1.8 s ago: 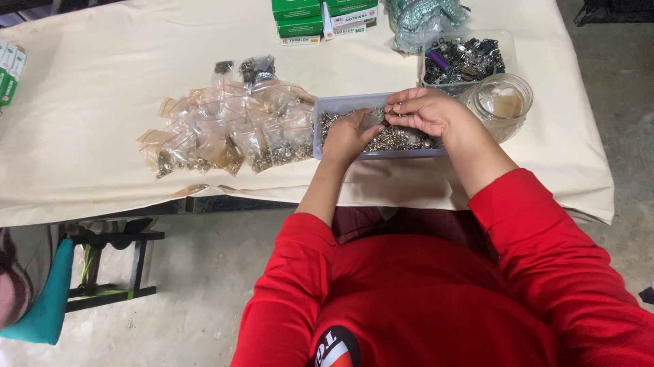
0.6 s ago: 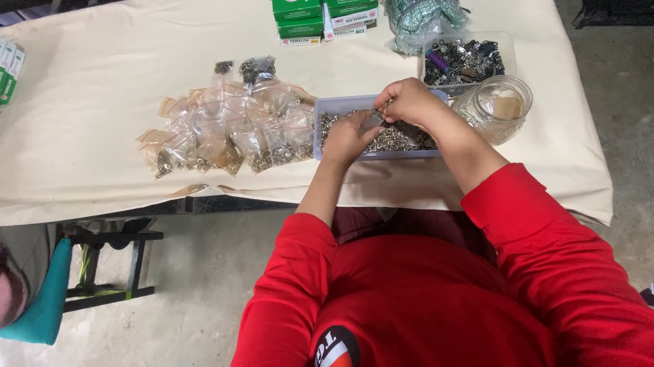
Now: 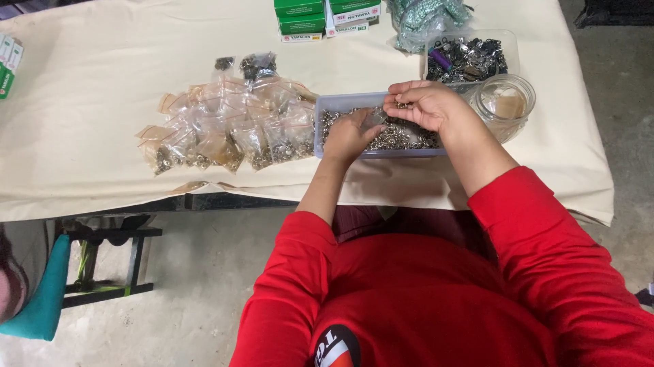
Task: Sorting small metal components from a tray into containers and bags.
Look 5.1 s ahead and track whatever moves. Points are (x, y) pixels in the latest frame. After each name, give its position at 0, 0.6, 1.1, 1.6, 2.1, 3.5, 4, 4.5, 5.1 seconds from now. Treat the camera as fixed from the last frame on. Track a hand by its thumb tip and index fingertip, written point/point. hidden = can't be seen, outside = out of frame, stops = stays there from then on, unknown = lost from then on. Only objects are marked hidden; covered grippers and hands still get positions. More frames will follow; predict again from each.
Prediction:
handful of silver metal snaps: (402, 103) (387, 105) (387, 105) (393, 104) (384, 105) (383, 106) (383, 107) hidden hidden
right hand: (396, 100)/(390, 90) (389, 111)/(377, 101) (389, 111)/(379, 102) (393, 104)/(384, 94) (389, 104)/(379, 96) (385, 107)/(378, 95) (383, 109)/(374, 101) (384, 107)/(376, 99) (384, 117)/(380, 119)

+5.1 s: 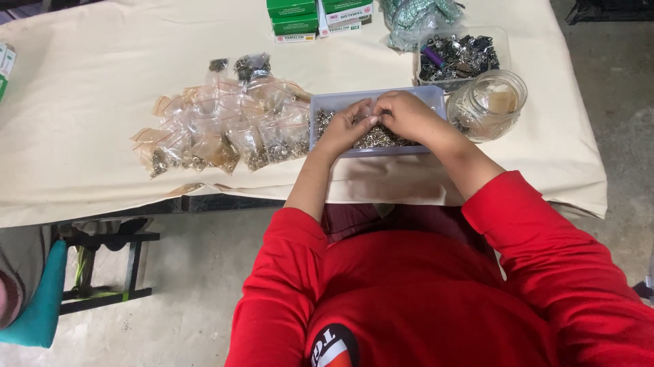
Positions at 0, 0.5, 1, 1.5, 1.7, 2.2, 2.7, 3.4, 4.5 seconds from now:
small clear zip bag: (366, 116) (362, 114) (357, 125) (332, 111) (340, 109) (358, 119) (361, 122) stops
left hand: (376, 117)/(372, 99) (378, 127)/(378, 111) (355, 115)/(369, 112) (336, 101)/(337, 92) (354, 115)/(347, 101) (372, 133)/(368, 115) stops
right hand: (380, 115)/(375, 118) (371, 108)/(367, 104) (369, 118)/(366, 112) (373, 124)/(358, 117) (384, 141)/(370, 136) (397, 115)/(392, 104) (399, 112)/(394, 104) (404, 112)/(398, 102) (392, 108)/(383, 98)

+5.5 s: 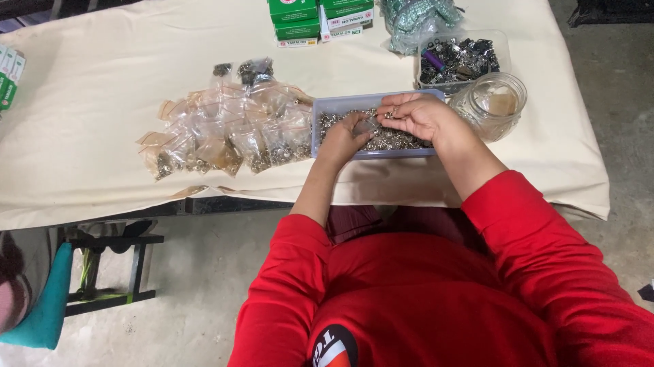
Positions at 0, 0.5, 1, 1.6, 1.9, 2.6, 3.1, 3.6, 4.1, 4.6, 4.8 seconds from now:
handful of silver metal snaps: (389, 114) (379, 118) (380, 115) (385, 113) (373, 118) (376, 116) (378, 112) hidden hidden hidden hidden
left hand: (368, 138)/(368, 118) (369, 138)/(367, 119) (370, 137)/(367, 118) (368, 138)/(368, 119) (369, 138)/(369, 120) (369, 139)/(367, 120) (370, 138)/(368, 119) (369, 136)/(367, 118) (369, 136)/(367, 117) (368, 129)/(363, 100) (373, 130)/(375, 114)
right hand: (392, 116)/(381, 103) (380, 119)/(373, 110) (381, 114)/(375, 106) (387, 112)/(378, 101) (377, 114)/(369, 106) (380, 116)/(368, 106) (380, 117)/(365, 99) (386, 109)/(376, 91) (381, 88)/(363, 83) (373, 110)/(373, 112) (372, 103)/(369, 103)

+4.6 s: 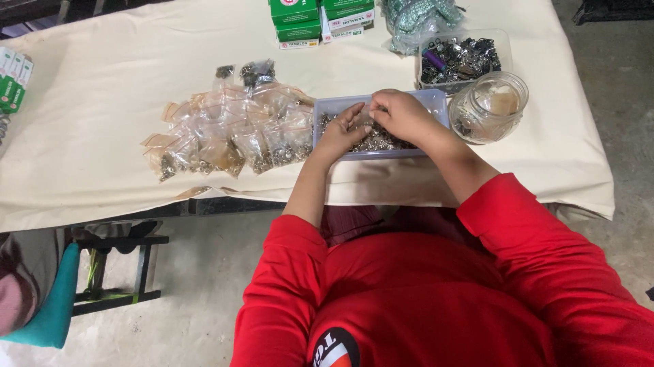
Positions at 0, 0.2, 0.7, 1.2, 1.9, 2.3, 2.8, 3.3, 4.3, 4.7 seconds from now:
small clear zip bag: (363, 118) (363, 117) (367, 112) (305, 118) (296, 139) (297, 138) (298, 135) (301, 136) (297, 132) (297, 132)
small clear zip bag: hidden hidden hidden hidden hidden hidden hidden hidden (460, 90) (396, 148)
left hand: (369, 131)/(364, 102) (373, 132)/(376, 116) (386, 126)/(383, 119) (321, 119)/(317, 124) (298, 165)/(291, 155) (302, 166)/(285, 146) (310, 158)/(285, 139) (305, 158)/(278, 137) (390, 145)/(379, 110) (388, 137)/(392, 125)
right hand: (373, 113)/(374, 114) (372, 105)/(369, 106) (379, 102)/(376, 102) (401, 117)/(394, 104) (435, 128)/(427, 119) (431, 138)/(424, 129) (477, 102)/(473, 88) (491, 108)/(479, 116) (474, 67)/(474, 63) (409, 121)/(405, 123)

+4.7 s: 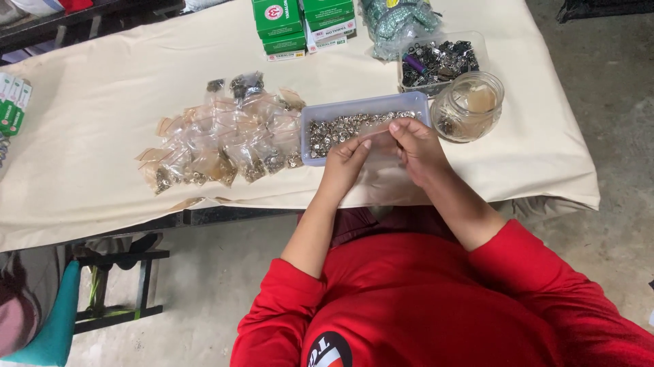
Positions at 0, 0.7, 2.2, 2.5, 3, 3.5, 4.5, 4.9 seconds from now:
small clear zip bag: (381, 151) (372, 171) (349, 192) (314, 180) (300, 147) (336, 116) (351, 127) (355, 125)
handful of silver metal snaps: hidden hidden hidden hidden hidden hidden (383, 119) (372, 111)
left hand: (373, 140)/(376, 128) (370, 158)/(367, 154) (351, 191)/(356, 175) (315, 174)/(318, 153) (305, 137)/(300, 121) (353, 117)/(337, 97) (363, 135)/(354, 113) (364, 137)/(355, 115)
right hand: (392, 124)/(388, 126) (379, 154)/(373, 144) (367, 152)/(355, 149) (334, 141)/(321, 135) (377, 139)/(372, 141) (387, 146)/(386, 135) (383, 117)/(378, 108) (368, 109)/(362, 101)

